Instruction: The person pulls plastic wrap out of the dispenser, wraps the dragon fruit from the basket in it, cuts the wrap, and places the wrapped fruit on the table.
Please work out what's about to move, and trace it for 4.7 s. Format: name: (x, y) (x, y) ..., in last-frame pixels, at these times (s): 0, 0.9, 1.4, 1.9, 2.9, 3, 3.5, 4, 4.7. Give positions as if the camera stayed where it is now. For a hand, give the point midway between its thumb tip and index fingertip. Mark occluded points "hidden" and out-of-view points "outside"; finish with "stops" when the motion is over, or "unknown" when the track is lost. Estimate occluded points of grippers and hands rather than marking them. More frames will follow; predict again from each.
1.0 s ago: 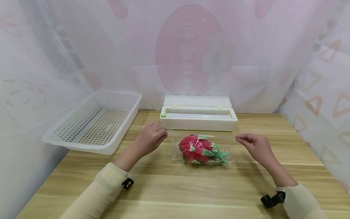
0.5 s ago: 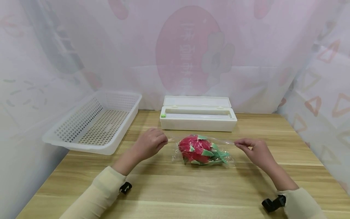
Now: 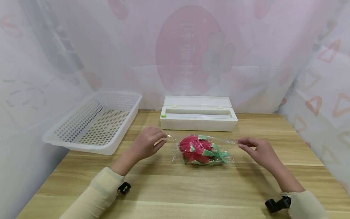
left hand: (162, 139) (176, 146) (177, 149) (178, 151) (174, 148) (172, 148) (171, 146) (174, 145) (175, 147)
right hand: (233, 143) (215, 145) (211, 154) (210, 154) (210, 149) (209, 148) (210, 150) (208, 145) (214, 145)

